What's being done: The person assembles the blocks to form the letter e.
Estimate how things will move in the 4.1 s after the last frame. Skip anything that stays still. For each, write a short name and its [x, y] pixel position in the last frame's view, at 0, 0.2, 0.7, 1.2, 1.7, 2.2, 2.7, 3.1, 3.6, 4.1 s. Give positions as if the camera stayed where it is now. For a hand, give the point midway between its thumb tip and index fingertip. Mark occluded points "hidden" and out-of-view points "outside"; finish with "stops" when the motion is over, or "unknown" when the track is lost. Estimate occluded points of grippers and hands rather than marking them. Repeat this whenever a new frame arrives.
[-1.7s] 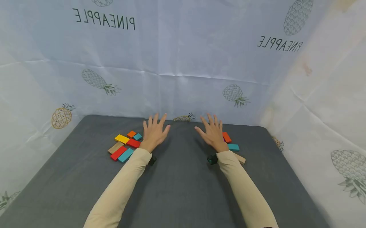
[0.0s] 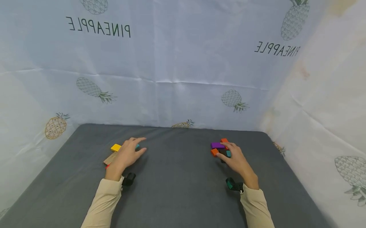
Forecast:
red rectangular block: [129, 153] [129, 153] [129, 153] [133, 154] [133, 153] [134, 152] [136, 151] [140, 150] [147, 150] [154, 152]
light natural wood block: hidden hidden hidden [236, 163] [236, 163] [236, 162] [233, 160] [228, 159] [222, 156] [213, 156]
left hand: [144, 144] [142, 147] [138, 155] [134, 158] [133, 157] [134, 156] [137, 153] [142, 152] [148, 152] [155, 155]
right hand: [220, 149] [224, 153] [230, 161] [233, 165] [234, 165] [235, 164] [232, 162] [227, 159] [220, 158] [211, 158]

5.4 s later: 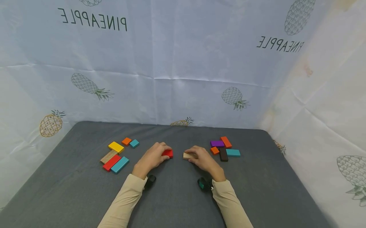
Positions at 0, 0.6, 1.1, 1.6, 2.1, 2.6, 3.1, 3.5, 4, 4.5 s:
red rectangular block: [168, 153] [171, 154] [174, 155] [174, 155] [175, 155] [176, 155] stops
left hand: [170, 156] [172, 157] [175, 158] [175, 158] [175, 158] [178, 158] [180, 158] [180, 160] [181, 163] [181, 163]
right hand: [186, 158] [191, 159] [188, 157] [188, 157] [188, 157] [194, 154] [208, 151] [219, 151] [222, 154] [223, 155]

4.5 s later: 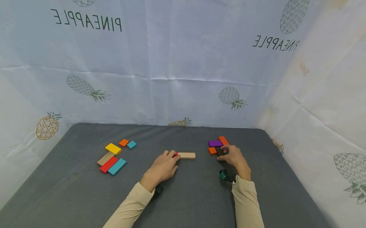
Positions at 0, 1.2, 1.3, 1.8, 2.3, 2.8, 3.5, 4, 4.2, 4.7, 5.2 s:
dark brown block: [221, 153] [218, 152] [217, 151] [209, 147] [202, 145] [198, 147] [197, 148] [194, 147] stops
right hand: [221, 155] [220, 154] [218, 153] [210, 148] [202, 147] [197, 150] stops

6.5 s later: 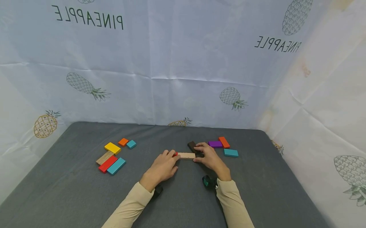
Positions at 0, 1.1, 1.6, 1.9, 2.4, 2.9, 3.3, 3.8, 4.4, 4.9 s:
right hand: [193, 155] [193, 155] [203, 149] [211, 146] [215, 147] [214, 146] [212, 145] [217, 146] [223, 155] [228, 154]

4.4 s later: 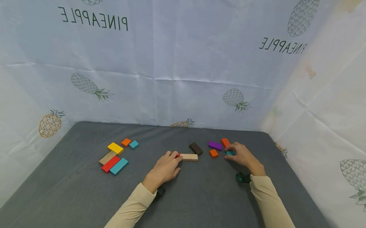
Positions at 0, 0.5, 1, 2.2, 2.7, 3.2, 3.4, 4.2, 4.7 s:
teal rectangular block: [231, 153] [232, 155] [227, 151] [211, 143] [203, 138] [193, 138] [191, 138] [183, 139] [183, 141]
right hand: [226, 156] [231, 156] [226, 152] [210, 144] [202, 140] [191, 139] [189, 139] [181, 140] [182, 141]

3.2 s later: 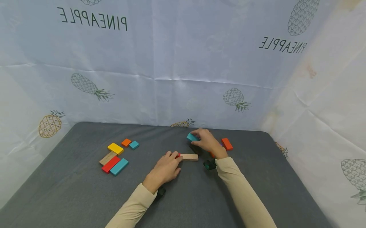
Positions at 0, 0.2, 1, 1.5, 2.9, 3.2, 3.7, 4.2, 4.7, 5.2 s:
teal rectangular block: [193, 138] [191, 139] [183, 139] stops
purple block: [216, 146] [216, 146] [216, 146] [216, 146] hidden hidden hidden [213, 144] [213, 145] [209, 142]
right hand: [191, 139] [189, 139] [181, 140] [182, 141] [191, 139] [198, 140] [208, 143] [211, 145] [212, 146] [207, 141]

